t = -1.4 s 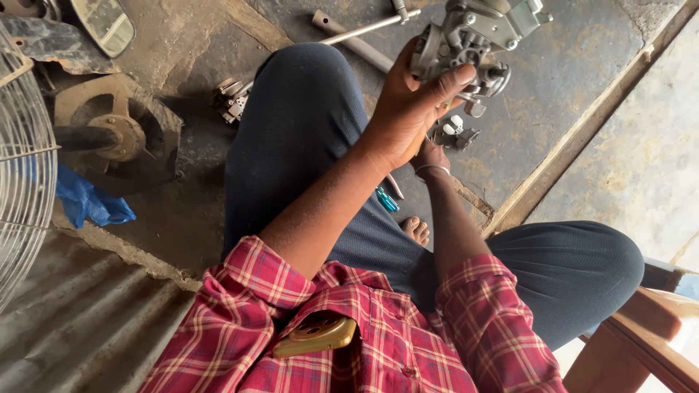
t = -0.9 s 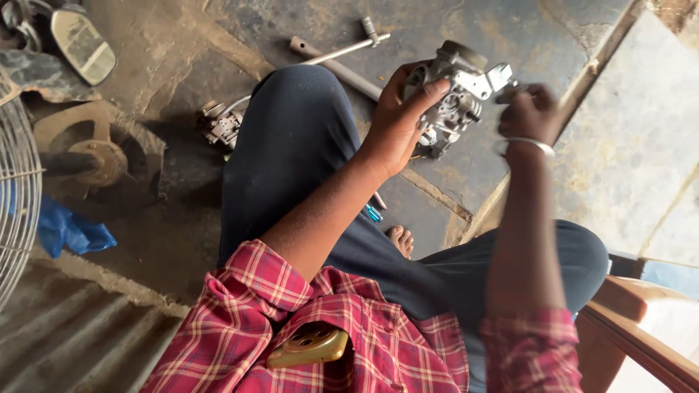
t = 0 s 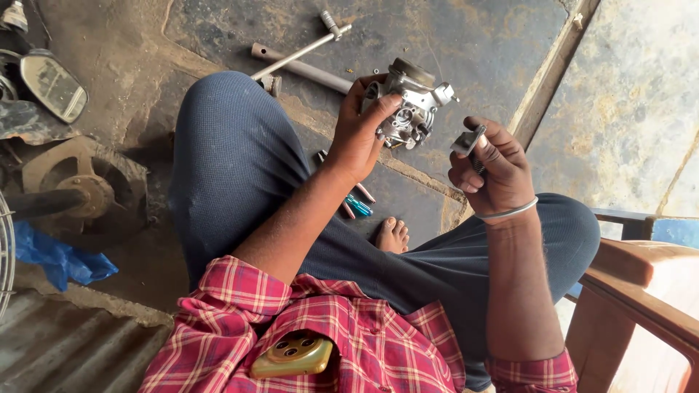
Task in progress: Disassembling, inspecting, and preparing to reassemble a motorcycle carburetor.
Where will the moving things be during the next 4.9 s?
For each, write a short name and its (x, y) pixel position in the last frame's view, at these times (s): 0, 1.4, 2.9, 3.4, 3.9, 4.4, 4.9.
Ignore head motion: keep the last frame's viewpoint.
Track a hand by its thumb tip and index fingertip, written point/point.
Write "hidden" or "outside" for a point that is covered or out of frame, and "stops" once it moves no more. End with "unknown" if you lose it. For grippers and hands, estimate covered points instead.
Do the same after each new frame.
silver carburetor body: (408, 104) (408, 105) (382, 93) (385, 93) (386, 94) (388, 95) (393, 97)
small coil spring: (477, 164) (466, 164) (424, 178) (449, 171) (441, 164) (432, 164) (448, 152)
metal throttle lever plate: (467, 141) (453, 148) (312, 284) stops
left hand: (393, 98)/(390, 79) (397, 105)/(394, 83) (350, 88)/(382, 61) (355, 90)/(378, 68) (354, 91)/(376, 69) (357, 93)/(380, 71) (362, 94)/(383, 75)
right hand: (483, 140)/(473, 124) (466, 138)/(460, 136) (426, 198)/(424, 161) (477, 177)/(432, 163) (457, 174)/(430, 151) (451, 170)/(433, 150) (460, 160)/(453, 135)

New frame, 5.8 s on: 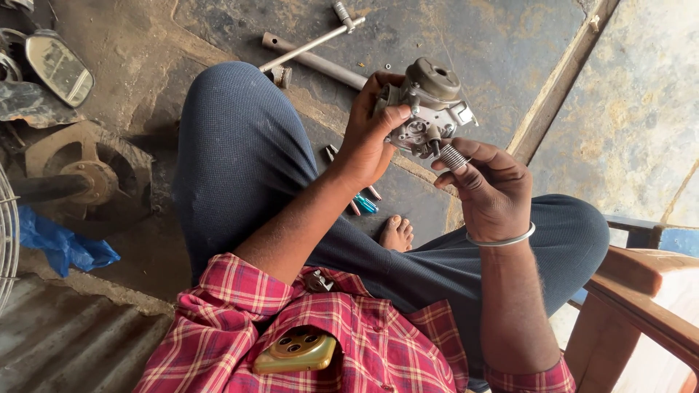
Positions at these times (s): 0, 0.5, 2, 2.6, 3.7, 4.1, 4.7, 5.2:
silver carburetor body: (426, 107) (424, 108) (420, 113) (423, 119) (433, 127) (432, 129) (418, 128) (300, 188)
small coil spring: (453, 158) (447, 162) (436, 146) (436, 153) (446, 148) (443, 153) (436, 152) (329, 208)
left hand: (404, 111)/(406, 84) (407, 115)/(408, 88) (423, 130)/(407, 96) (424, 133)/(408, 107) (417, 116)/(413, 111) (412, 117)/(408, 113) (401, 118)/(397, 110) (263, 203)/(260, 176)
right hand: (462, 167)/(458, 146) (451, 175)/(458, 160) (429, 160)/(454, 152) (454, 145)/(452, 160) (456, 141)/(466, 150) (452, 165)/(456, 148) (432, 170)/(438, 140) (330, 225)/(337, 200)

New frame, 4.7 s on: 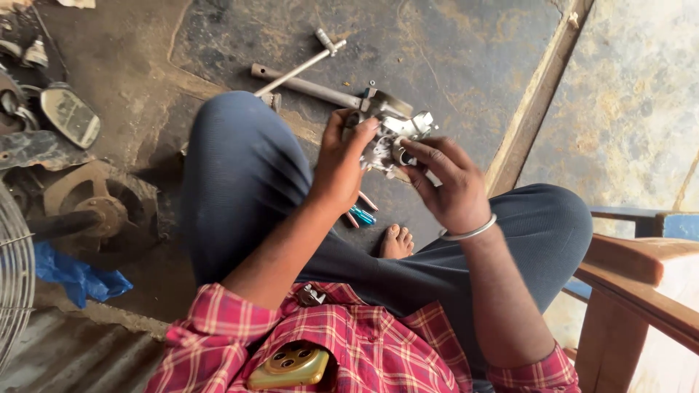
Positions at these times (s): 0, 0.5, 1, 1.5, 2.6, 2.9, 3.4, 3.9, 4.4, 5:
silver carburetor body: (388, 133) (274, 201) (273, 188) (275, 175) (286, 174) (277, 185) (290, 188) (297, 153) (297, 165) (314, 191)
small coil spring: (404, 155) (302, 217) (303, 210) (301, 201) (300, 204) (293, 211) (304, 210) (311, 177) (314, 190) (331, 220)
metal throttle lever plate: (311, 294) (311, 294) (311, 294) (311, 294) (311, 294) (311, 294) (311, 294) (311, 294) (338, 274) (393, 240)
left hand: (370, 125)/(367, 117) (238, 217)/(237, 193) (306, 231)/(295, 206) (307, 210)/(290, 192) (296, 204)/(293, 190) (295, 222)/(285, 195) (301, 223)/(297, 198) (316, 186)/(305, 166) (325, 199)/(309, 177) (340, 227)/(326, 205)
right hand: (403, 173)/(404, 144) (306, 234)/(308, 209) (304, 226)/(308, 197) (302, 219)/(313, 197) (322, 203)/(299, 191) (332, 221)/(308, 213) (347, 250)/(318, 232) (377, 252)/(376, 241) (348, 279)/(351, 263) (411, 233)/(406, 227)

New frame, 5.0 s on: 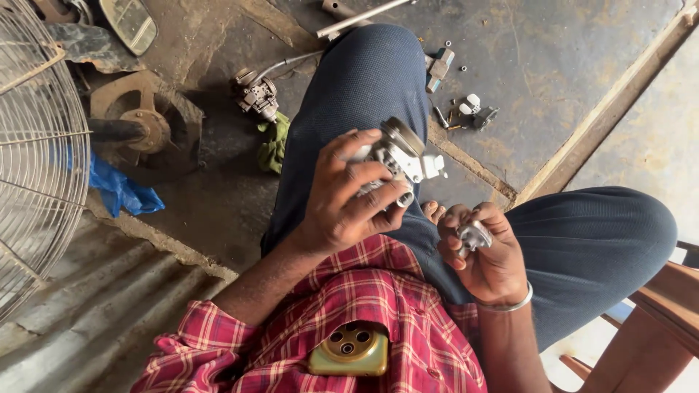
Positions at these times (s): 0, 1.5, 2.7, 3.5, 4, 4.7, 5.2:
silver carburetor body: (393, 162) (399, 164) (399, 160) (399, 165) (403, 166) stops
small coil spring: (404, 198) (412, 201) hidden hidden hidden hidden (417, 212)
metal throttle lever plate: (473, 236) (454, 208) (413, 205) (420, 204) (418, 204) (421, 209) (431, 220)
left hand: (411, 208)/(405, 181) (418, 212)/(414, 188) (414, 210)/(408, 185) (414, 218)/(409, 189) (414, 217)/(412, 192) (409, 214)/(411, 200) (414, 222)/(415, 202)
right hand: (480, 231)/(478, 223) (465, 214)/(459, 188) (421, 207)/(417, 199) (405, 225)/(431, 209) (406, 223)/(425, 214) (418, 224)/(432, 214) (429, 221)/(428, 235)

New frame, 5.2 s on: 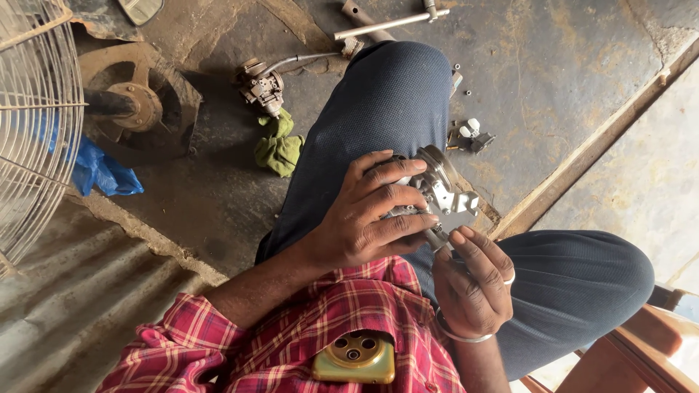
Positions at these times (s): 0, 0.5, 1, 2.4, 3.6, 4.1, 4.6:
silver carburetor body: (428, 190) (431, 191) (425, 188) (414, 192) (422, 209) (429, 225) (424, 227)
metal throttle lever plate: (446, 245) (448, 237) (441, 238) (434, 238) (438, 256) (442, 276) (430, 277)
left hand: (428, 243)/(434, 224) (431, 242)/(437, 225) (429, 239)/(424, 215) (421, 252)/(415, 219) (423, 263)/(424, 238) (429, 275)/(430, 270) (426, 278)/(425, 270)
right hand: (440, 244)/(440, 259) (436, 252)/(449, 251) (430, 249)/(446, 247) (425, 273)/(447, 229) (425, 274)/(468, 252) (429, 281)/(461, 273) (419, 280)/(445, 273)

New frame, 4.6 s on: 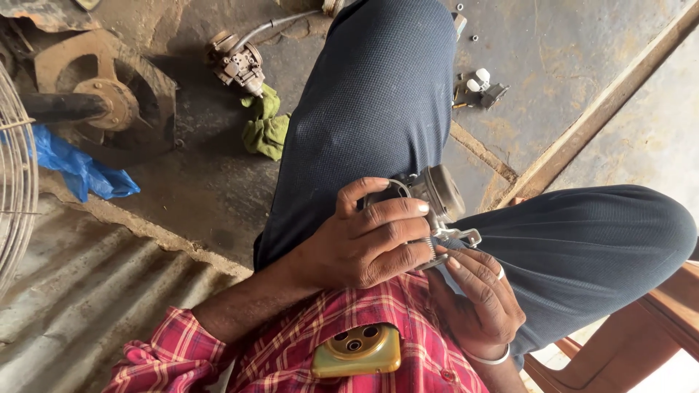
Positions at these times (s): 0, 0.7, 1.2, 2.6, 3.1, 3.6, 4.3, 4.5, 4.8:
silver carburetor body: (423, 207) (429, 207) (434, 201) (437, 193) (446, 183) (459, 123) (456, 125) (447, 126) (445, 118)
metal throttle lever plate: (434, 261) (439, 257) (452, 250) (461, 223) (466, 206) (465, 119) (452, 142) (444, 132) (452, 120)
left hand: (429, 263)/(426, 256) (415, 263)/(433, 248) (421, 251)/(434, 237) (434, 256)/(438, 205) (462, 236)/(447, 182) (450, 153)/(445, 104) (460, 161)/(452, 116) (447, 154)/(442, 105) (445, 148)/(443, 93)
right hand: (423, 265)/(449, 257) (429, 262)/(458, 245) (421, 255)/(471, 241) (458, 237)/(476, 193) (447, 228)/(476, 189) (492, 130)/(499, 103) (471, 157)/(469, 133) (476, 143)/(488, 87) (478, 123)/(475, 94)

